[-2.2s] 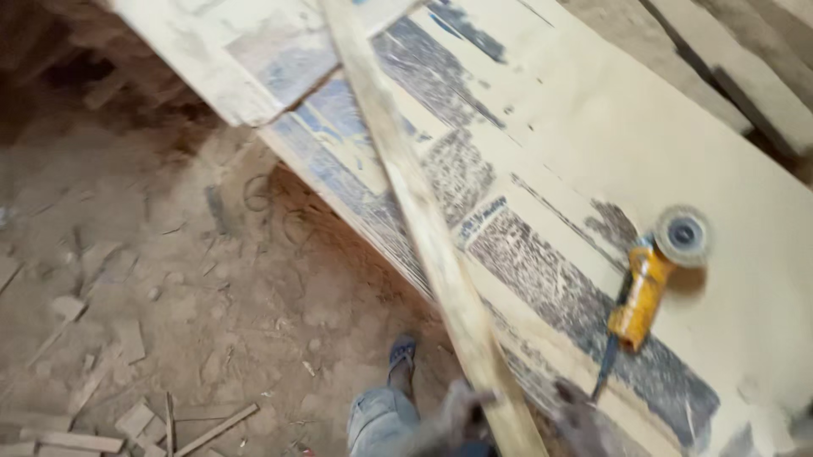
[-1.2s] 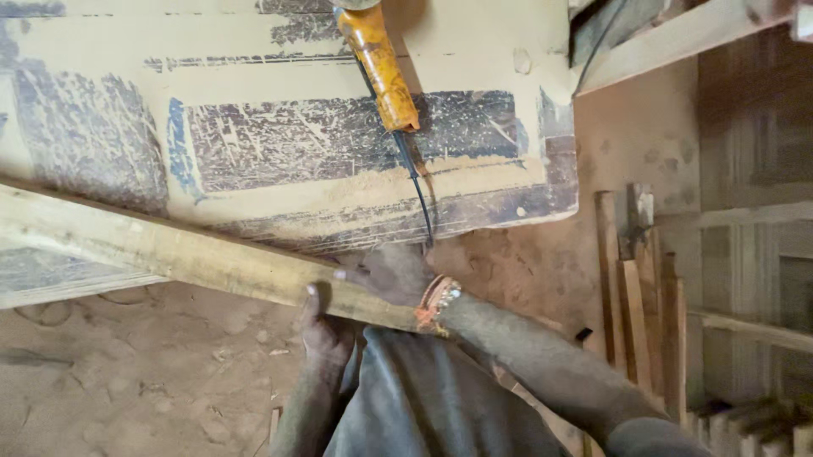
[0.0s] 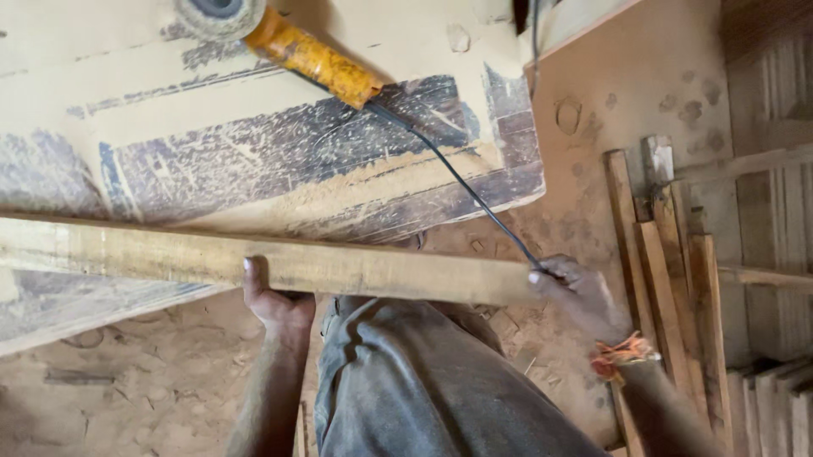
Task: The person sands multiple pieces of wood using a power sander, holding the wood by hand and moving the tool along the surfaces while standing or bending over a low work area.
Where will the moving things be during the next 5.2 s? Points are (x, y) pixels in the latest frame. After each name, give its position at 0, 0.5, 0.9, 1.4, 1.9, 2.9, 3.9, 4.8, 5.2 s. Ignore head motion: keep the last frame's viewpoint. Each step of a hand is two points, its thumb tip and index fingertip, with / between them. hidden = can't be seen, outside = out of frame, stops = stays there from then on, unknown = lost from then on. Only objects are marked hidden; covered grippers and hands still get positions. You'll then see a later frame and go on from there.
long pale wooden plank: (203, 258) (191, 210) (123, 232) (80, 206) (179, 189) (190, 202) (148, 220) (342, 205) (362, 219)
yellow corded disc sander: (290, 48) (220, 66) stops
left hand: (246, 263)/(264, 239) (278, 210)/(297, 196) (340, 229)/(364, 223) (113, 278)/(37, 263) (24, 237)/outside (300, 235)/(271, 171) (257, 229)/(221, 177) (182, 265)/(139, 208) (252, 285)/(210, 235)
right hand: (534, 282)/(530, 277) (419, 260)/(426, 212) (380, 246)/(357, 195) (380, 220)/(362, 173) (304, 212)/(268, 168) (322, 224)/(308, 172) (314, 231)/(300, 173) (385, 228)/(384, 180) (422, 233)/(418, 190)

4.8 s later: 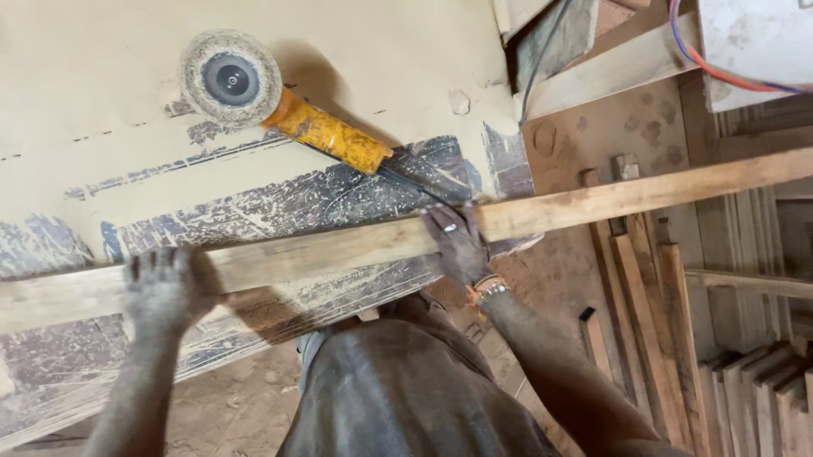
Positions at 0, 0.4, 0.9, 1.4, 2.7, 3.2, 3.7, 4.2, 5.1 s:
long pale wooden plank: (394, 240) (413, 250) (399, 217) (416, 219) (407, 253) (358, 188) stops
yellow corded disc sander: (292, 117) (292, 117) (292, 117) (292, 117) (400, 139) (438, 271) (265, 364) outside outside
left hand: (226, 303)/(184, 246) (294, 320)/(252, 271) (361, 275)/(334, 247) (381, 290)/(351, 242) (299, 323)/(257, 301) (403, 347)/(396, 276) (336, 395)/(302, 342) outside/(187, 418) (151, 420)/(170, 405)
right hand: (423, 258)/(423, 213) (459, 262)/(456, 221) (473, 238)/(475, 204) (476, 243)/(473, 209) (400, 173)/(416, 129) (433, 318)/(415, 280) (290, 362)/(293, 302) (122, 430)/(136, 387) (47, 354)/(68, 332)

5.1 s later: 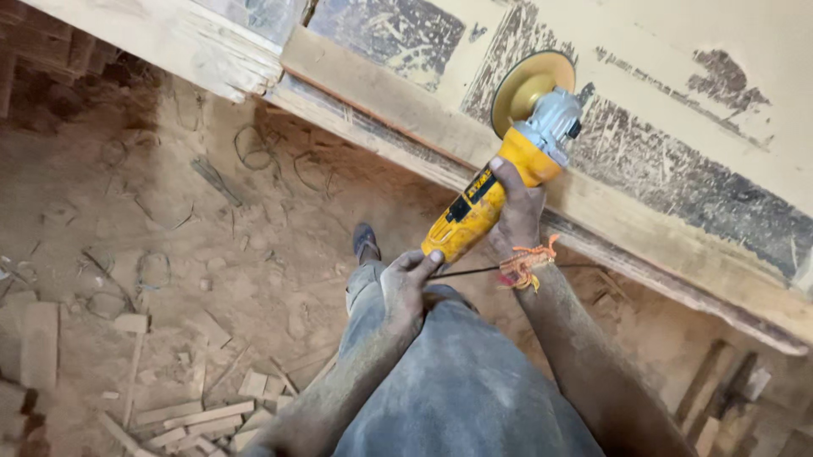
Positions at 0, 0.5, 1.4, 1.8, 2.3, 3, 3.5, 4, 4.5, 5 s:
yellow corded disc sander: (514, 165) (499, 170) (374, 132) (341, 115) (372, 119) (330, 107) (396, 142) (464, 191) (541, 231) (638, 273)
left hand: (436, 254)/(433, 253) (494, 251)/(489, 219) (398, 194)/(406, 175) (369, 175)/(381, 163) (395, 187)/(404, 169) (366, 171)/(375, 158) (419, 211)/(429, 192) (471, 261)/(482, 242) (533, 293)/(540, 274) (615, 332)/(614, 314)
right hand: (498, 163)/(501, 158) (472, 169)/(517, 141) (360, 108)/(404, 92) (323, 90)/(368, 65) (361, 99)/(404, 73) (305, 86)/(344, 46) (371, 115)/(421, 86) (446, 167)/(491, 142) (521, 201)/(563, 181) (626, 243)/(657, 231)

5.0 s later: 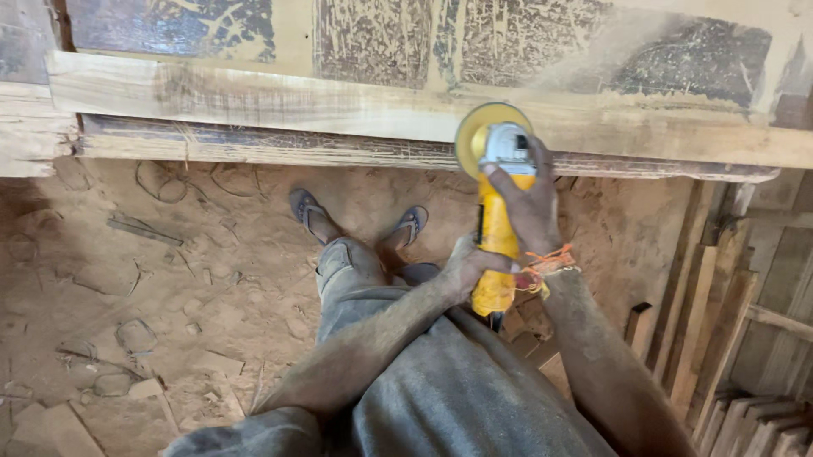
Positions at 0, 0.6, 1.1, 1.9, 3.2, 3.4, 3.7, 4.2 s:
yellow corded disc sander: (502, 203) (433, 192) (289, 186) (135, 177) (312, 175) (343, 179) (391, 180) (406, 183)
left hand: (513, 266)/(513, 244) (452, 256)/(456, 230) (331, 246)/(336, 220) (194, 227)/(202, 203) (347, 230)/(351, 211) (373, 235)/(375, 216) (411, 240)/(415, 219) (421, 246)/(427, 225)
right hand: (489, 169)/(527, 137) (415, 153)/(431, 110) (248, 156)/(249, 110) (71, 147)/(59, 92) (271, 139)/(278, 94) (305, 141)/(313, 98) (362, 141)/(378, 99) (387, 144)/(403, 104)

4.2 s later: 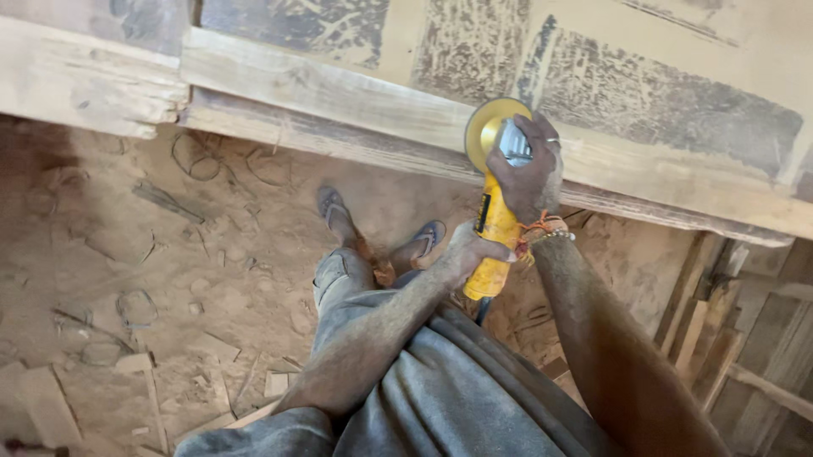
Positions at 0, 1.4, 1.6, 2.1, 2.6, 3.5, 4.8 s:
yellow corded disc sander: (504, 194) (206, 147) (250, 156) (342, 189) (408, 202) (587, 230) (523, 205)
left hand: (510, 257)/(513, 238) (262, 205)/(269, 185) (294, 209)/(301, 195) (372, 246)/(378, 225) (423, 260)/(428, 244) (583, 285)/(583, 270) (541, 260)/(544, 239)
right hand: (494, 154)/(517, 119) (136, 117)/(127, 55) (191, 120)/(190, 64) (304, 152)/(314, 105) (383, 164)/(401, 122) (584, 188)/(611, 157) (506, 172)/(542, 132)

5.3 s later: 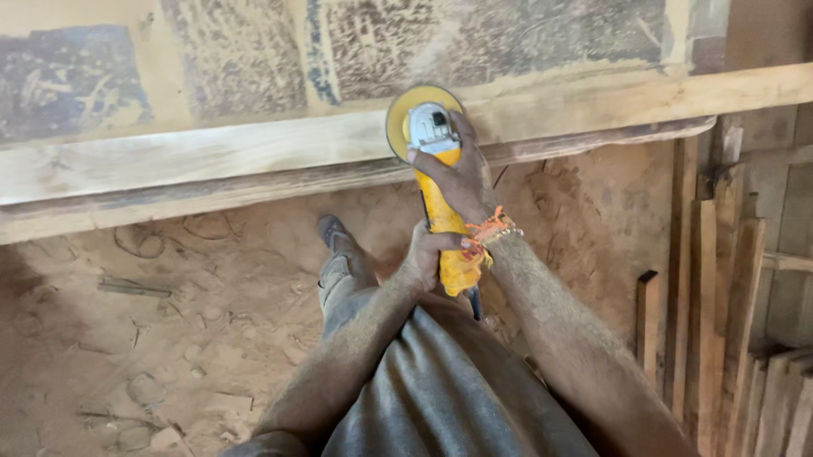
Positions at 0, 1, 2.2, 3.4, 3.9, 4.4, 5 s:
yellow corded disc sander: (442, 185) (614, 177) (371, 204) (560, 188) (567, 177) (408, 206) (333, 226)
left hand: (464, 243)/(471, 225) (624, 236)/(625, 218) (410, 256)/(409, 239) (574, 246)/(575, 231) (587, 241)/(587, 216) (443, 260)/(442, 237) (374, 277)/(379, 251)
right hand: (414, 156)/(449, 113) (612, 128)/(654, 97) (338, 177)/(342, 131) (547, 151)/(568, 112) (554, 140)/(578, 99) (376, 178)/(382, 133) (292, 218)/(330, 156)

